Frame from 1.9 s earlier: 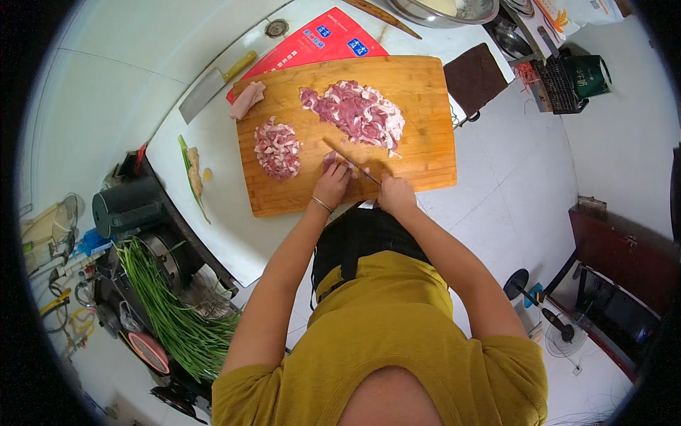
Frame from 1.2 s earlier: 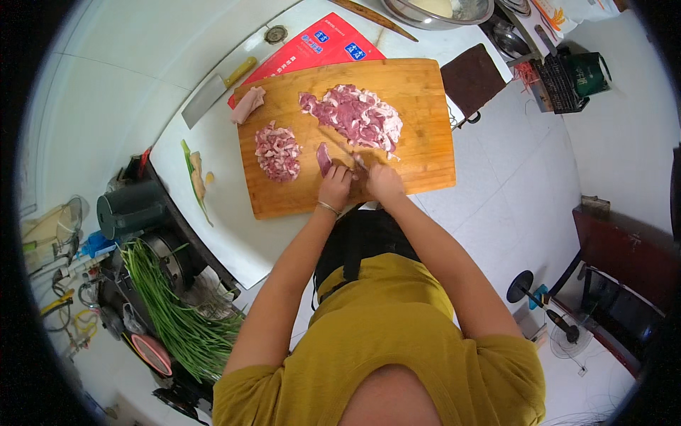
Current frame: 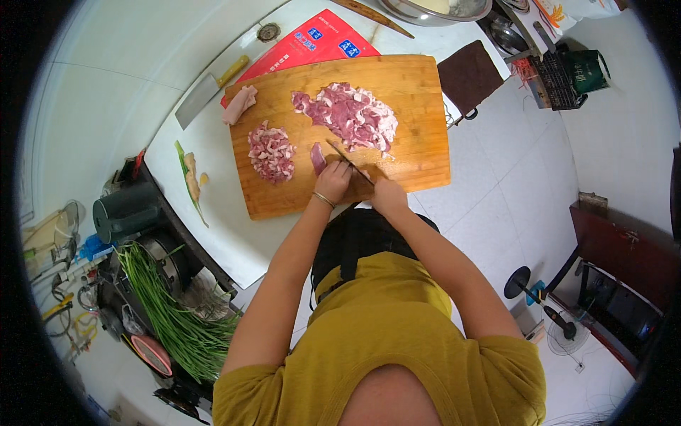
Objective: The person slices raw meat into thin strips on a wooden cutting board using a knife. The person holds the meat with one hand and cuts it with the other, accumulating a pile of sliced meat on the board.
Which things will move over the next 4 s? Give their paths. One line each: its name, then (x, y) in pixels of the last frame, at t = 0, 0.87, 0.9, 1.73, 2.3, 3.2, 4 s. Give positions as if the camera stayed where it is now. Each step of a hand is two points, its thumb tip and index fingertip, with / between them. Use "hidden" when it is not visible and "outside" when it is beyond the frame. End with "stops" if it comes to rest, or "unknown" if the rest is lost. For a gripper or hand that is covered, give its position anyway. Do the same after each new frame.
black-handled cleaver: (352, 164) (346, 150) (346, 152) (353, 172) (344, 164) (347, 151) (337, 159)
right hand: (375, 194)/(379, 190) (373, 178)/(375, 174) (374, 181)/(376, 178) (375, 198)/(377, 195) (369, 194)/(373, 189) (366, 174)/(371, 172) (364, 188)/(367, 184)

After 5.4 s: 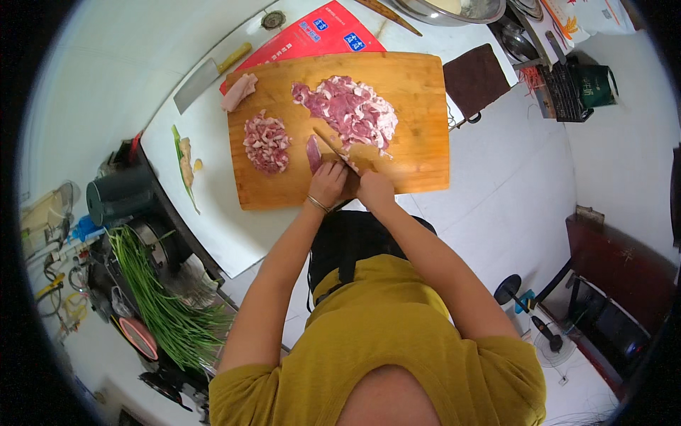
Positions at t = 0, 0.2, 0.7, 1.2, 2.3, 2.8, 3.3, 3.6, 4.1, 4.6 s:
black-handled cleaver: (338, 152) (336, 152) (341, 136) (340, 162) (349, 160) (334, 152) (332, 134) (340, 160) (338, 163) (331, 152)
left hand: (343, 177)/(345, 168) (341, 177)/(344, 167) (338, 171)/(334, 158) (337, 178)/(340, 172) (337, 179)/(336, 169) (342, 176)/(345, 170) (342, 176)/(341, 170) (337, 177)/(336, 172) (338, 175)/(337, 171) (343, 176)/(345, 168)
right hand: (363, 185)/(366, 181) (363, 186)/(366, 182) (363, 164)/(367, 163) (360, 192)/(366, 188) (372, 190)/(376, 187) (359, 184)/(362, 181) (353, 165)/(357, 161) (367, 188)/(370, 185) (364, 191)/(367, 190) (354, 184)/(357, 181)

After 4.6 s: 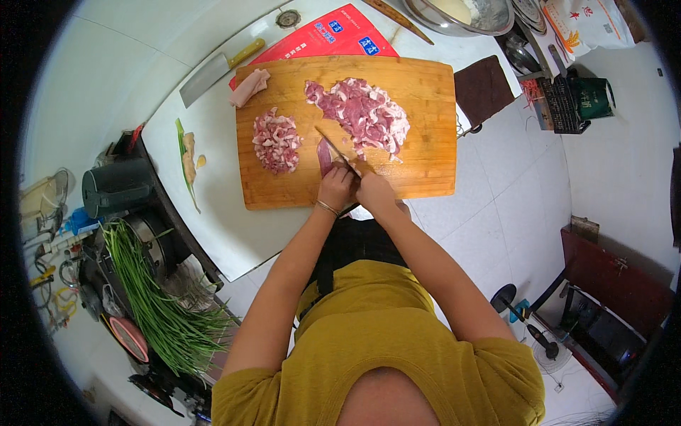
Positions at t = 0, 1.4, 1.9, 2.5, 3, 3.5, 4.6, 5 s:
black-handled cleaver: (340, 154) (345, 146) (382, 154) (377, 157) (334, 133) (301, 124) (350, 165) (340, 156)
fatty piece of raw pork: (348, 168) (347, 162) (358, 148) hidden hidden hidden hidden hidden
lean strip of raw pork: (323, 155) (323, 155) (323, 155) (323, 155) (323, 155) (323, 155) (352, 166) (347, 163)
left hand: (351, 179)/(354, 171) (343, 166)/(340, 163) (365, 163)/(362, 145) (351, 190)/(354, 181) (279, 142)/(280, 135) (273, 157)/(269, 141) (346, 177)/(351, 165) (349, 174)/(355, 164)
right hand: (363, 187)/(365, 185) (370, 179)/(373, 173) (394, 186)/(394, 179) (386, 185)/(393, 183) (339, 169)/(344, 173) (326, 151)/(330, 145) (379, 190)/(381, 187) (371, 184)/(373, 180)

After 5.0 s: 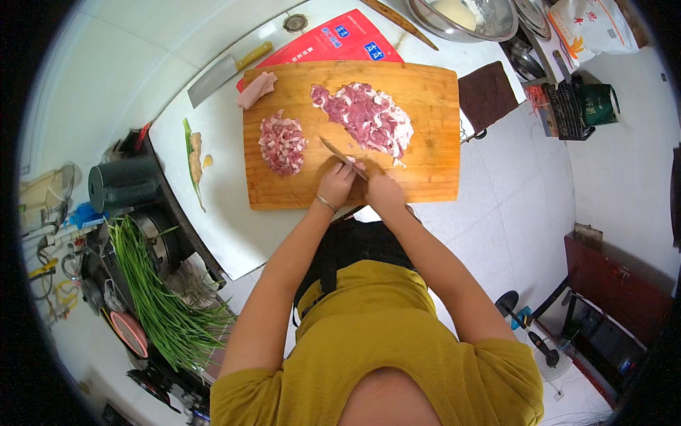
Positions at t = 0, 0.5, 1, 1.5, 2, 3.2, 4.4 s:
left hand: (353, 177)/(359, 167) (348, 181)/(353, 172) (350, 181)/(354, 172) (348, 183)/(354, 174) (349, 183)/(354, 172) (348, 182)/(351, 174) (343, 186)/(348, 177)
right hand: (374, 187)/(377, 183) (369, 173)/(371, 168) (377, 188)/(379, 183) (367, 179)/(371, 175) (377, 194)/(380, 190) (367, 187)/(367, 182) (366, 192)/(369, 185)

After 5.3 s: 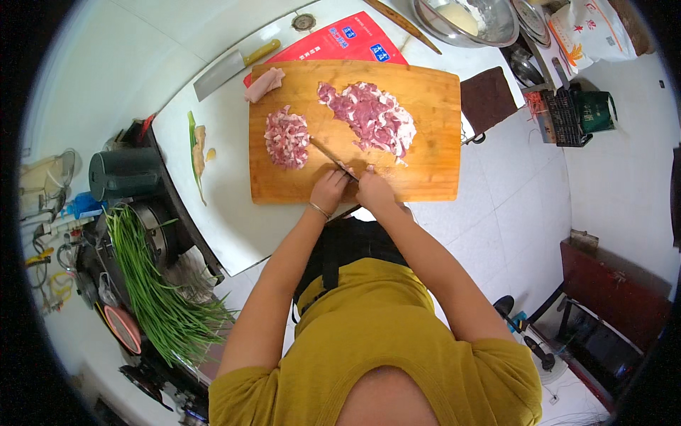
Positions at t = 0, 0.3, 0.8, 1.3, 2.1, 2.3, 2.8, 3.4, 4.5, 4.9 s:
black-handled cleaver: (335, 160) (350, 170) (343, 169) (350, 173) (340, 163) (340, 163) (356, 140) (349, 171) (359, 172) (346, 167)
right hand: (366, 190)/(367, 186) (379, 200)/(380, 196) (374, 199)/(376, 191) (377, 203)/(379, 199) (369, 190)/(370, 183) (370, 192)/(373, 187) (385, 171)/(385, 162) (377, 200)/(378, 197) (387, 199)/(388, 193) (375, 194)/(378, 191)

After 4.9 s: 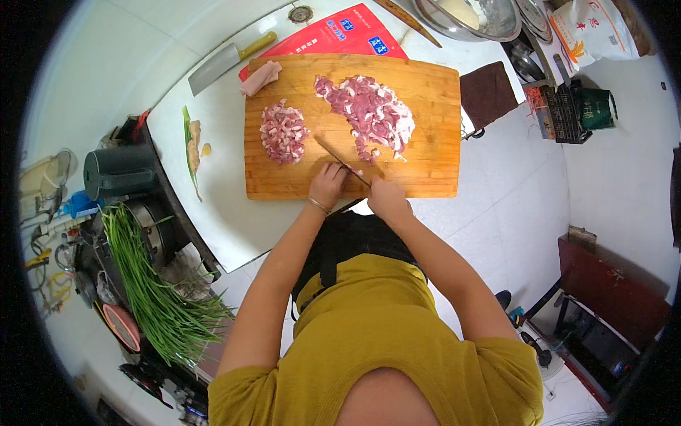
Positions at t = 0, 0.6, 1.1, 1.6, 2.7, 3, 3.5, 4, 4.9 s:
black-handled cleaver: (344, 162) (349, 162) (342, 161) (346, 155) (342, 140) (346, 165) (348, 171) (340, 167) (334, 156)
left hand: (343, 177)/(346, 169) (343, 177)/(346, 167) (342, 178)/(344, 169) (341, 179)/(346, 171) (341, 179)/(344, 171) (342, 179)/(344, 172) (339, 178)/(341, 171) (335, 180)/(338, 173) (332, 176)/(333, 173)
right hand: (373, 189)/(376, 186) (377, 191)/(379, 187) (365, 194)/(368, 192) (373, 184)/(376, 180) (364, 170)/(369, 166) (372, 197)/(375, 195) (376, 201)/(377, 197) (367, 202)/(370, 195) (356, 184)/(361, 179)

